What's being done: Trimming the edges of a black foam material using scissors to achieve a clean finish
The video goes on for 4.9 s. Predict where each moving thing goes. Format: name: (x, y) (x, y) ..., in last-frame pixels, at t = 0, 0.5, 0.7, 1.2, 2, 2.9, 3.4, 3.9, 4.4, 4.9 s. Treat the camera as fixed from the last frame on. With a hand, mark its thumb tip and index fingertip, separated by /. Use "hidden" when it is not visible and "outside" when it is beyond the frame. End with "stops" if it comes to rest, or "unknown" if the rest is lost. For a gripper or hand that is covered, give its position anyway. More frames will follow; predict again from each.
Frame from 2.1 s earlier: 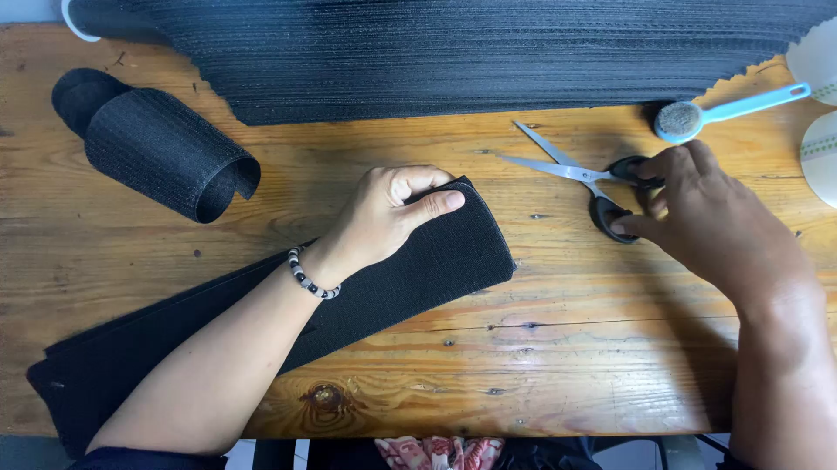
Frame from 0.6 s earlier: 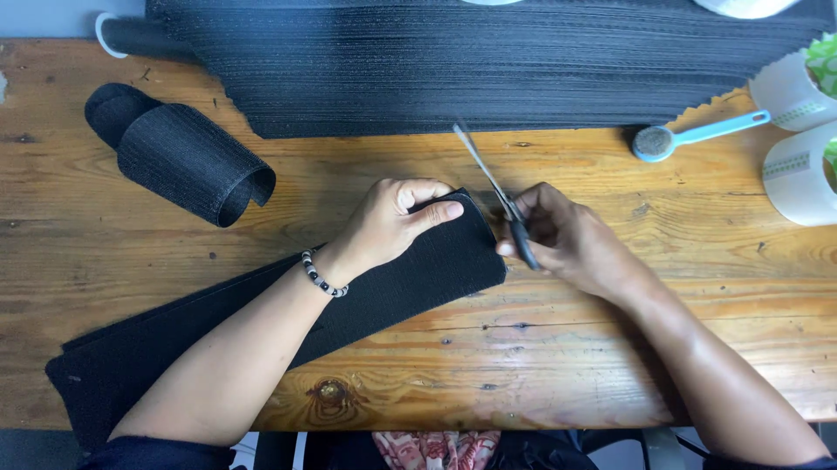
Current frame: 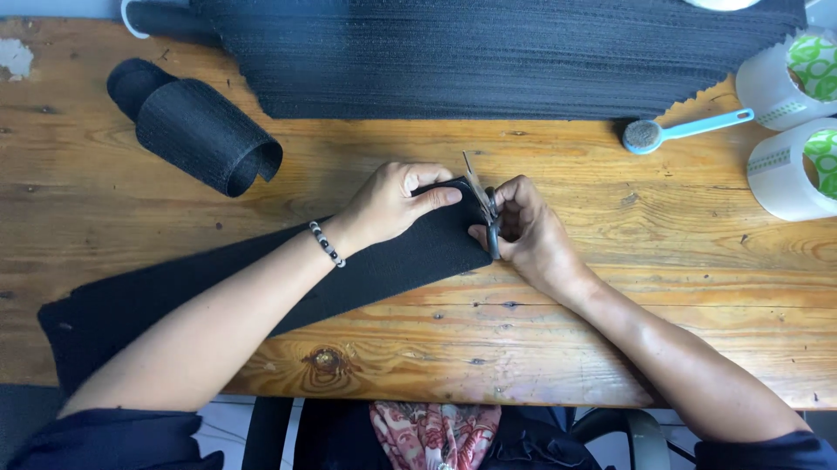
black-handled scissors: (488, 213) (498, 207) (497, 211) (531, 197) (529, 185) (528, 185) (526, 185) (526, 185) (527, 192) (525, 212)
right hand: (471, 232)/(492, 208) (474, 235)/(496, 209) (479, 236)/(501, 216) (520, 230)/(530, 210) (521, 220)/(532, 219) (521, 221)/(533, 220) (521, 220)/(531, 220) (520, 222)/(531, 220) (521, 226)/(533, 225) (523, 243)/(538, 242)

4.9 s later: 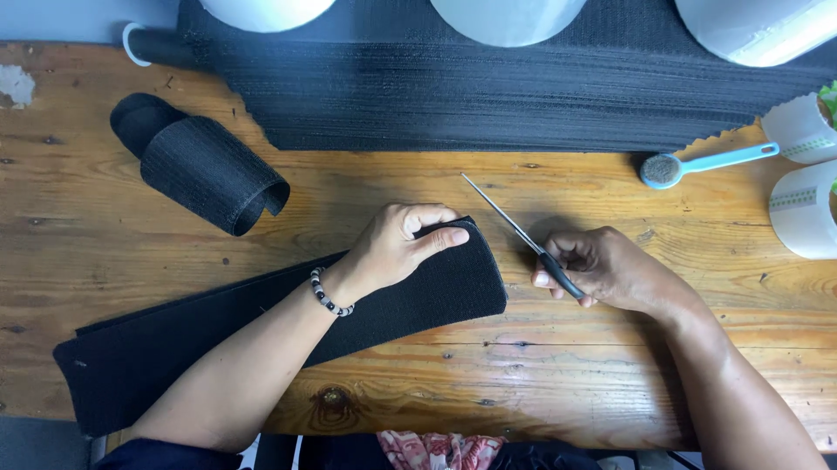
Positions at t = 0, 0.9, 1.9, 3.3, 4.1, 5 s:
black-handled scissors: (538, 251) (524, 256) (523, 252) (519, 258) (510, 260) (508, 258)
right hand: (535, 283)/(551, 281) (518, 294)/(525, 289) (520, 289)/(532, 288) (521, 303)/(542, 281) (509, 303)/(532, 285) (509, 302)/(530, 284)

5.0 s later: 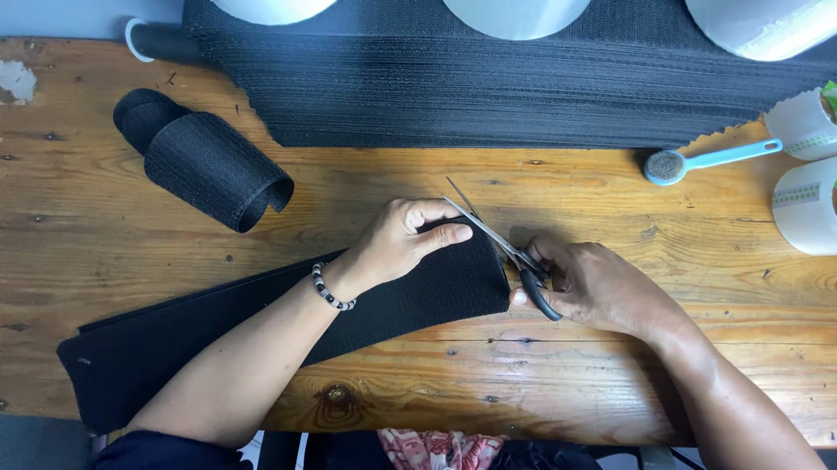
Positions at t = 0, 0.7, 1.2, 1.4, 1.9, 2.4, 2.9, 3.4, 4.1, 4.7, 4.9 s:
black-handled scissors: (511, 252) (511, 251) (511, 251) (511, 252) (513, 252) (531, 253) (517, 255) stops
right hand: (512, 296)/(533, 278) (509, 296)/(531, 279) (508, 295)/(529, 278) (508, 295)/(530, 279) (509, 294)/(532, 279) (535, 305)/(545, 271) (520, 309)/(542, 278) (512, 303)/(535, 283) (510, 303)/(537, 288) (524, 309)/(555, 285) (519, 307)/(549, 285)

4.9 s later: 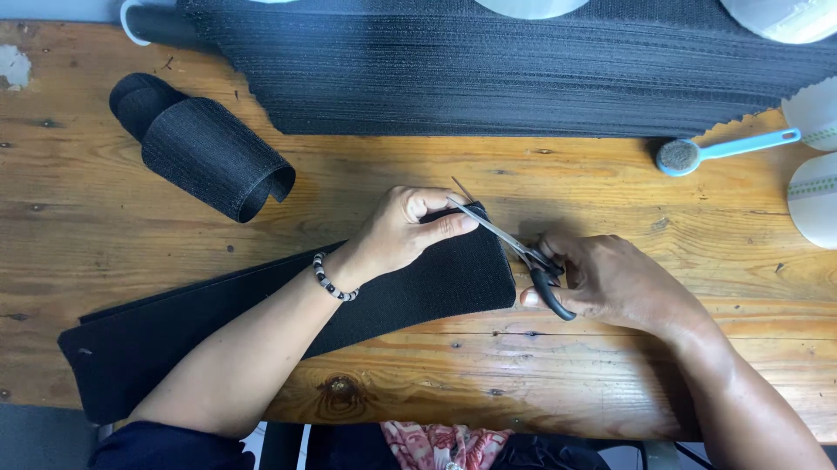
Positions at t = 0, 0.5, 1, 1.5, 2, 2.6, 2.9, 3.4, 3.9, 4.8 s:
black-handled scissors: (521, 248) (520, 244) (566, 205) (575, 211) stops
right hand: (525, 300)/(556, 277) (523, 299)/(556, 279) (582, 246)/(599, 221) (590, 236)/(626, 205) (580, 240)/(601, 221) (496, 277)/(512, 304) (496, 279)/(515, 306) (500, 283)/(525, 314) (500, 281)/(530, 312) (506, 285)/(532, 310)

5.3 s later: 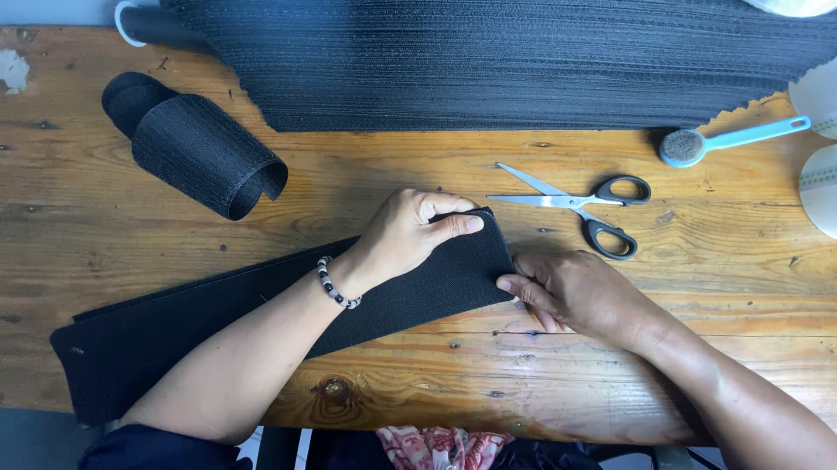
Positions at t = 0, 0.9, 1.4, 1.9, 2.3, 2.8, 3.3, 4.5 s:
right hand: (502, 277)/(532, 304) (506, 291)/(530, 313) (506, 293)/(527, 314) (516, 293)/(531, 308) (513, 299)/(528, 319) (507, 290)/(522, 316) stops

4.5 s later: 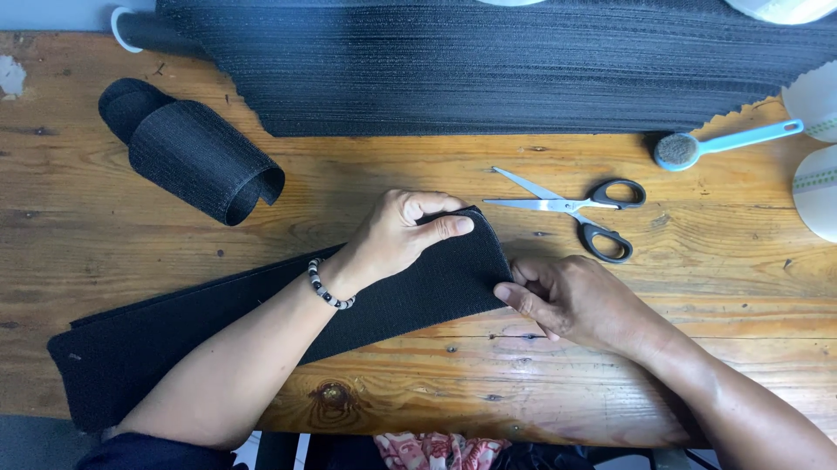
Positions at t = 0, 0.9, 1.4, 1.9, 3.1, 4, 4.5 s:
black-handled scissors: (569, 205) (569, 205) (569, 205) (573, 205) (533, 240) (520, 241) (551, 207)
right hand: (503, 295)/(525, 310) (509, 295)/(520, 315) (528, 285)/(527, 300) (604, 244)/(634, 191) (548, 292)/(559, 246) (530, 289)/(546, 255) (553, 249)/(571, 215)

